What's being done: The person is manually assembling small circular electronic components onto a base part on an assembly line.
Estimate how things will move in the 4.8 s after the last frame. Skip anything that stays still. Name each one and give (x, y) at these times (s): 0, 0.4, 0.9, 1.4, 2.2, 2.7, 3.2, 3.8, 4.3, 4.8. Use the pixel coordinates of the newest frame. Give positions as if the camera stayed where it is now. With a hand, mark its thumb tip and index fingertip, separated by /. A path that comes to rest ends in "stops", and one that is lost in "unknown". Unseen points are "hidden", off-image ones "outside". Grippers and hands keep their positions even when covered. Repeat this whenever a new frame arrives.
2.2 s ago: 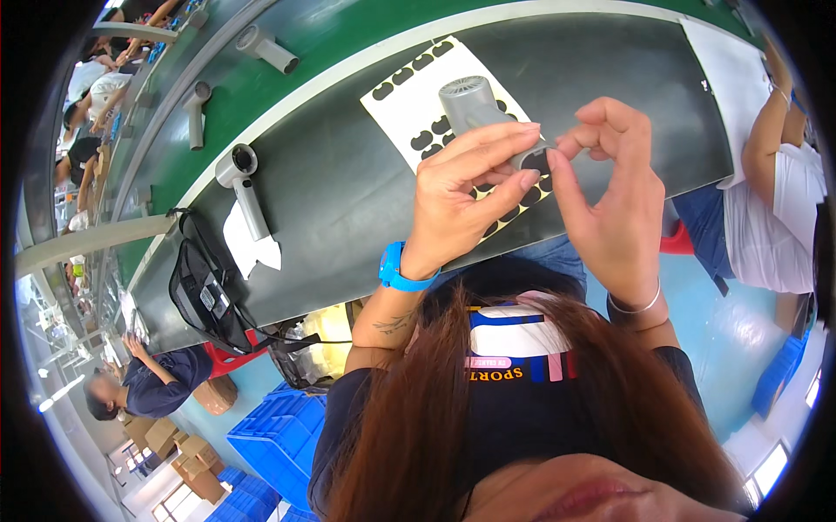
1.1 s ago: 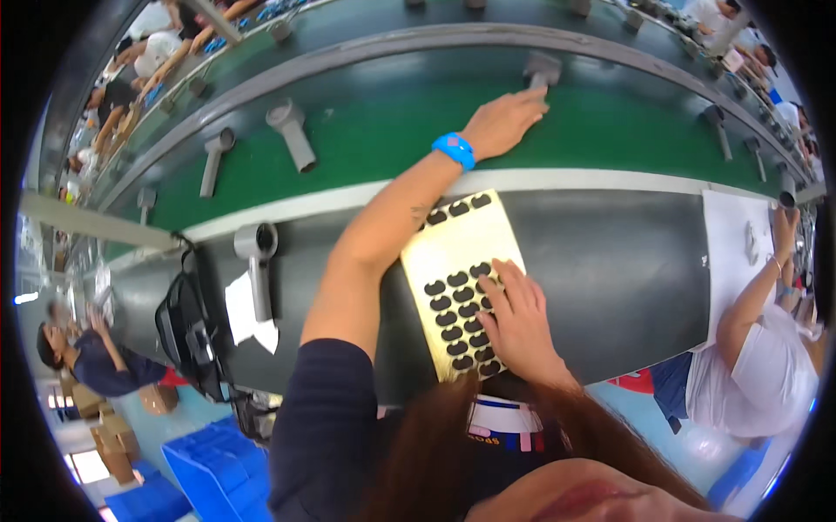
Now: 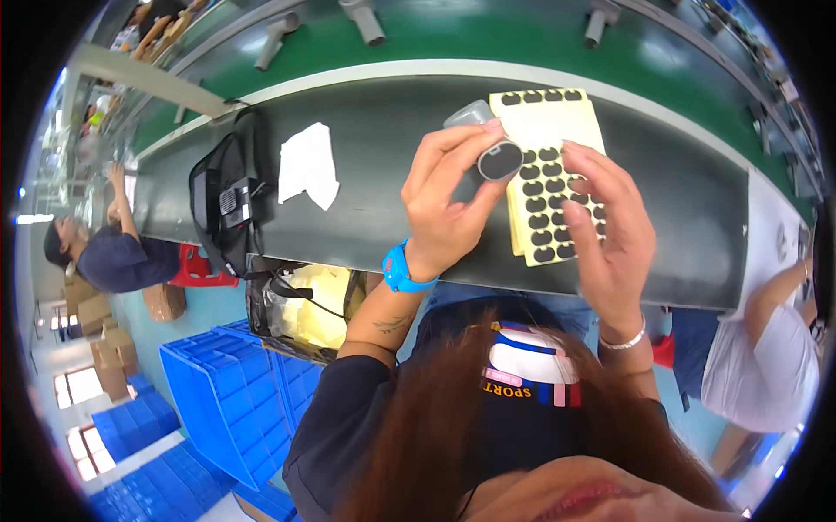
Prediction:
gray hair dryer body: (481, 136) (502, 145) (502, 147) (499, 156) (496, 160) (497, 163) (493, 162) (499, 166) stops
black oval sticker: (499, 161) (536, 192) (539, 197) (537, 198) (532, 196) (536, 202) (535, 199) (535, 202) (541, 206) (540, 199)
left hand: (500, 168)/(493, 130) (525, 190)/(542, 158) (519, 194)/(543, 164) (517, 198)/(542, 167) (519, 197)/(536, 168) (517, 205)/(540, 173) (517, 204)/(538, 172) (524, 205)/(535, 172) (531, 207)/(540, 174) (531, 204)/(535, 168)
right hand: (570, 203)/(571, 157) (559, 214)/(556, 178) (562, 210)/(563, 191) (560, 204)/(560, 188) (548, 203)/(546, 177) (558, 202)/(557, 190) (558, 192)/(559, 188) (556, 204)/(557, 190) (565, 213)/(566, 205) (562, 201)/(617, 168)

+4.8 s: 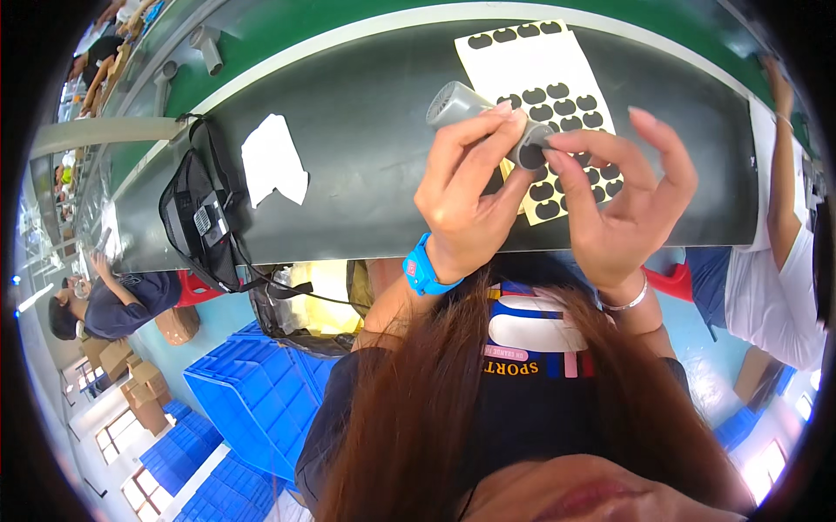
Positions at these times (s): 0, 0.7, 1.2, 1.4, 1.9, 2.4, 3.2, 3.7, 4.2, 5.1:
gray hair dryer body: (477, 119) (443, 103) (431, 107) (427, 108) (421, 108) (415, 91) (419, 97) (425, 92) (413, 70) (411, 81)
black oval sticker: (532, 155) (499, 141) (496, 144) (495, 144) (507, 147) (511, 142) (513, 147) (510, 149) (506, 151) (494, 143)
left hand: (521, 157)/(520, 117) (500, 148)/(485, 96) (503, 151)/(482, 103) (504, 152)/(488, 107) (510, 150)/(499, 108) (508, 152)/(500, 104) (508, 158)/(498, 106) (513, 154)/(495, 113) (509, 157)/(492, 116) (503, 153)/(479, 109)
right hand: (559, 152)/(625, 110) (536, 130)/(594, 50) (529, 140)/(589, 52) (526, 152)/(587, 74) (535, 144)/(587, 83) (536, 131)/(616, 58) (542, 124)/(617, 40) (528, 117)/(534, 55) (514, 116)/(513, 59) (510, 130)/(495, 98)

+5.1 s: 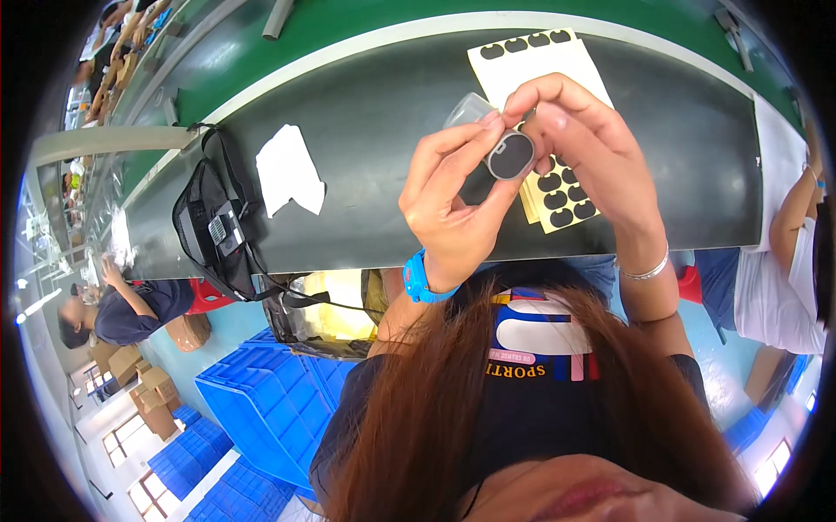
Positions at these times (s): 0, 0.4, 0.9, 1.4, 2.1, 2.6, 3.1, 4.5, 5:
gray hair dryer body: (483, 128) (485, 130) (490, 110) outside outside stops
black oval sticker: (511, 155) (516, 157) (526, 155) outside hidden hidden hidden hidden hidden
black oval sticker: hidden hidden hidden hidden hidden hidden hidden (600, 16) (579, 8)
left hand: (519, 165)/(496, 123) (521, 169)/(502, 125) (512, 163)/(516, 119) outside (489, 10)/outside (563, 153)/(556, 72) (566, 153)/(560, 67) (494, 73)/(471, 39) (509, 89)/(469, 33)
right hand: (526, 143)/(512, 113) (530, 163)/(516, 128) (521, 130)/(533, 120) (573, 96)/(581, 77) (615, 77)/(614, 71) (574, 105)/(578, 100) (576, 103)/(581, 98) (588, 48)/(607, 26) (576, 49)/(587, 17)

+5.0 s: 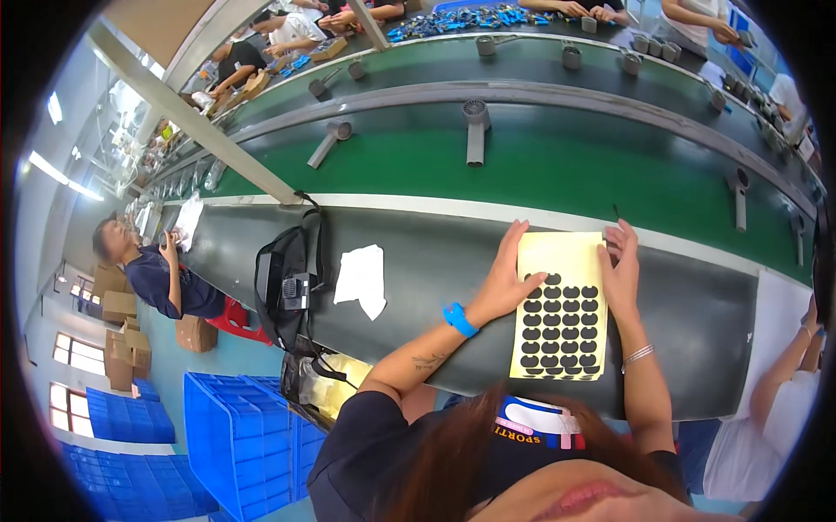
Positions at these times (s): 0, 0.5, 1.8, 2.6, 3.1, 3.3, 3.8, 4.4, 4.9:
gray hair dryer body: (739, 196) (739, 196) (739, 196) (739, 196) (739, 196) (739, 196) (684, 164) (569, 228) (594, 261)
left hand: (541, 275)/(527, 224) (553, 265)/(543, 226) (552, 261)/(550, 234) (550, 265)/(551, 241) (547, 267)/(550, 243) (553, 268)/(555, 244) (555, 266)/(557, 242) (574, 267)/(571, 231) (575, 296)/(576, 253)

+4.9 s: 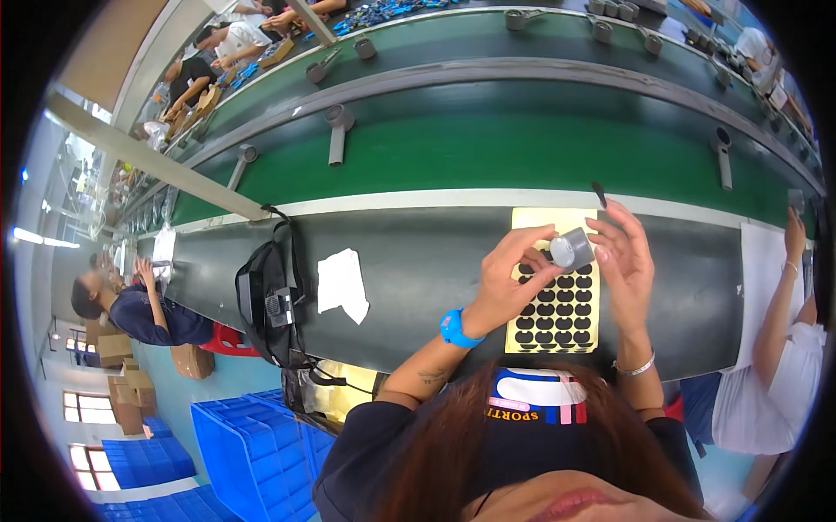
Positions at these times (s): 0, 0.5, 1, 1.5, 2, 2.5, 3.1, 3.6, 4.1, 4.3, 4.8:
gray hair dryer body: (570, 251) (544, 240) (528, 246) (512, 251) (543, 247) stops
black oval sticker: (598, 193) (594, 263) (555, 286) (589, 283) (563, 288) stops
left hand: (555, 272)/(552, 230) (550, 271)/(538, 241) (534, 284)/(535, 250) (550, 303)/(550, 269) (550, 302)/(555, 263) (547, 303)/(559, 268) (543, 295)/(559, 267) (545, 295)/(560, 267) (543, 296)/(559, 269) (543, 297)/(559, 270) (547, 303)/(559, 272)
right hand: (593, 252)/(605, 205) (607, 270)/(617, 258) (579, 289)/(581, 279) (598, 285)/(603, 280) (580, 292)/(601, 256) (578, 295)/(598, 265) (577, 295)/(601, 261) (578, 296)/(602, 263) stops

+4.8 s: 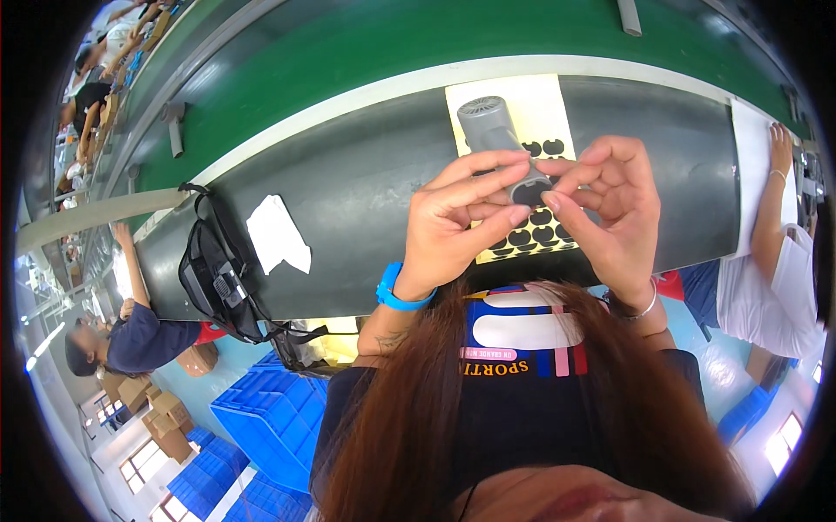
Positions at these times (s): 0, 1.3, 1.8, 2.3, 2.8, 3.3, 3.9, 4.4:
black oval sticker: (529, 194) (497, 162) (519, 151) (534, 155) (556, 193) (548, 162) stops
left hand: (516, 209)/(524, 165) (504, 187)/(490, 135) (533, 178)/(512, 132) (535, 171)/(522, 130) (530, 179)/(521, 130) (527, 181)/(530, 132) (521, 177)/(532, 137) (520, 178)/(532, 138)
right hand: (553, 195)/(580, 156) (526, 178)/(513, 134) (540, 164)/(530, 125) (556, 165)/(555, 143) (570, 208)/(624, 151) (569, 165)/(611, 110) (566, 168)/(606, 114) (564, 169)/(606, 118)

